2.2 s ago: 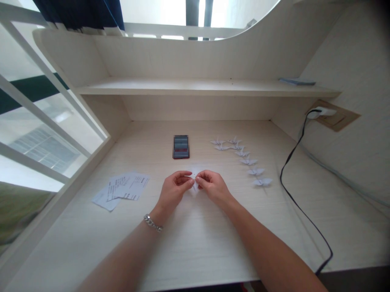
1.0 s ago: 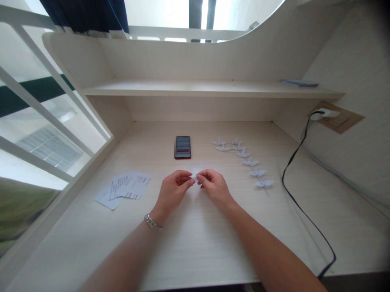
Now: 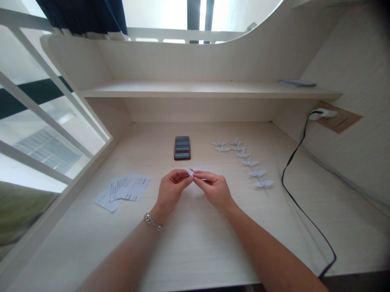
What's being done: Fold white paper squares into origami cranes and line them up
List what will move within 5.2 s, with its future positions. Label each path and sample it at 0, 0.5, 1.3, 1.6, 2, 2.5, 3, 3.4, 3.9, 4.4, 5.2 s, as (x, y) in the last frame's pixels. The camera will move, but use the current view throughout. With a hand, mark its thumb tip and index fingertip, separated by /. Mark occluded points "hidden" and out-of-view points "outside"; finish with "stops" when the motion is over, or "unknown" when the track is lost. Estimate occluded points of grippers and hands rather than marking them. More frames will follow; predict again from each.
white origami paper crane: (191, 174) (191, 174) (192, 174) (191, 176) (193, 178) (195, 180) (195, 181) (196, 180) (196, 180) (195, 180) (192, 180)
left hand: (192, 180)/(191, 173) (193, 180)/(190, 174) (193, 180)/(191, 176) (192, 178)/(193, 175) (194, 180)/(196, 178) (196, 182)/(199, 182) (198, 182)/(199, 183) (198, 181)/(198, 182) (197, 182)/(198, 181) (195, 182)/(196, 182) (193, 179)/(194, 182)
right hand: (196, 179)/(193, 175) (197, 179)/(191, 175) (196, 180)/(194, 177) (196, 180)/(192, 179) (198, 179)/(195, 175) (198, 179)/(195, 179) (199, 179)/(197, 181) (199, 179)/(195, 177) stops

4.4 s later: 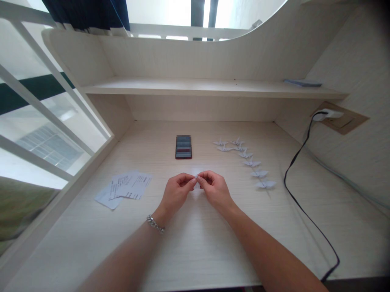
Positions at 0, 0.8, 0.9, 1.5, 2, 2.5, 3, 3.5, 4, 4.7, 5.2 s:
white origami paper crane: (196, 179) (194, 180) (193, 181) (194, 181) (195, 177) (194, 178) (195, 178) (196, 180) (198, 183) (198, 189) (198, 188)
left hand: (197, 181)/(197, 181) (194, 179)/(195, 182) (193, 178)/(195, 181) (194, 178)/(194, 180) (196, 180)/(197, 181) (192, 177)/(196, 180) (195, 179)/(198, 179) (196, 182)/(200, 181) (197, 182)/(197, 178) (201, 188)/(203, 187) (200, 186)/(201, 185)
right hand: (198, 178)/(196, 178) (195, 180)/(197, 176) (194, 182)/(196, 178) (194, 184)/(197, 180) (197, 183)/(199, 176) (197, 182)/(197, 178) (199, 181)/(196, 178) (198, 182)/(197, 178) (198, 183)/(200, 178) (203, 190)/(200, 190) (202, 188)/(200, 189)

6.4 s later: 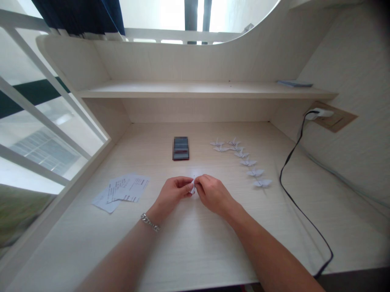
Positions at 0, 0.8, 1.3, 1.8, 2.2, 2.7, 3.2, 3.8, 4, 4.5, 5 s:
white origami paper crane: (193, 186) (191, 178) (193, 178) (192, 177) (194, 180) (196, 184) (196, 186) (196, 187) (196, 187) (192, 180) (192, 180)
left hand: (195, 185)/(197, 182) (193, 181)/(189, 173) (193, 182)/(190, 176) (192, 182)/(189, 175) (193, 184)/(191, 179) (196, 188)/(195, 179) (195, 189)/(195, 178) (195, 189)/(196, 178) (196, 190)/(196, 179) (191, 181)/(189, 172) (193, 183)/(190, 174)
right hand: (198, 184)/(196, 186) (195, 181)/(193, 179) (195, 182)/(194, 181) (195, 182)/(194, 182) (197, 182)/(196, 187) (200, 188)/(197, 194) (199, 190)/(197, 194) (199, 191)/(197, 195) (199, 191)/(199, 194) (195, 186)/(194, 185) (195, 183)/(193, 185)

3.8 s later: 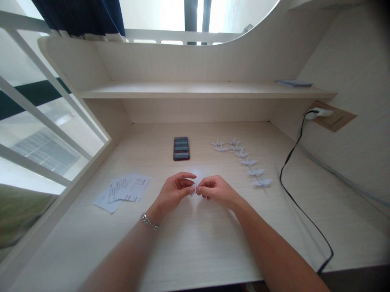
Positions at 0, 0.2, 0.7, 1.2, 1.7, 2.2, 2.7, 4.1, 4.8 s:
white origami paper crane: (196, 187) (196, 187) (192, 180) (193, 180) (191, 178) (192, 178) (192, 177) (196, 180) (196, 182)
left hand: (196, 189)/(196, 178) (196, 190)/(197, 179) (192, 181)/(190, 172) (194, 183)/(191, 174) (192, 182)/(189, 173) (192, 182)/(188, 174) (193, 182)/(188, 173) (194, 182)/(190, 177) (195, 182)/(193, 184)
right hand: (200, 190)/(198, 195) (199, 191)/(199, 194) (196, 186)/(195, 185) (196, 183)/(194, 185) (195, 182)/(195, 184) (195, 182)/(195, 182) (196, 182)/(196, 185) (198, 178)/(198, 181) (198, 179)/(197, 182)

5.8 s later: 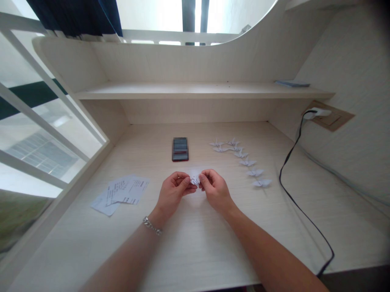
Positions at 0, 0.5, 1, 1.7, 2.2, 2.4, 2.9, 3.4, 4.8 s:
left hand: (191, 179)/(190, 178) (193, 182)/(192, 180) (194, 188)/(196, 187) (192, 183)/(192, 191) (191, 183)/(192, 191) (192, 185)/(193, 193) (192, 181)/(193, 187) (191, 179)/(192, 188) (190, 178)/(191, 185)
right hand: (201, 176)/(200, 179) (200, 178)/(199, 181) (198, 185)/(196, 186) (196, 182)/(197, 188) (197, 182)/(199, 188) (196, 183)/(198, 189) (200, 179)/(200, 185) (201, 177)/(199, 183) (211, 167)/(207, 177)

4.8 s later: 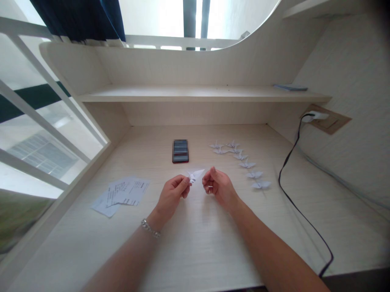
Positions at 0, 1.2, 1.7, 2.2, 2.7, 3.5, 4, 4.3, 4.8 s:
white origami paper crane: (194, 177) (199, 176) (197, 173) (198, 174) (216, 163) (221, 156) stops
left hand: (190, 180)/(191, 187) (190, 180)/(190, 184) (188, 177)/(188, 183) (191, 181)/(192, 183) (193, 181)/(193, 184) (194, 182)/(194, 186) (194, 183)/(194, 186) (189, 183)/(188, 183) (141, 192)/(141, 189)
right hand: (211, 169)/(207, 179) (204, 173)/(205, 180) (207, 170)/(207, 177) (203, 176)/(202, 178) (221, 164)/(219, 166) (226, 158)/(225, 161) (227, 161)/(226, 161) (224, 168)/(223, 168) (206, 186)/(205, 186)

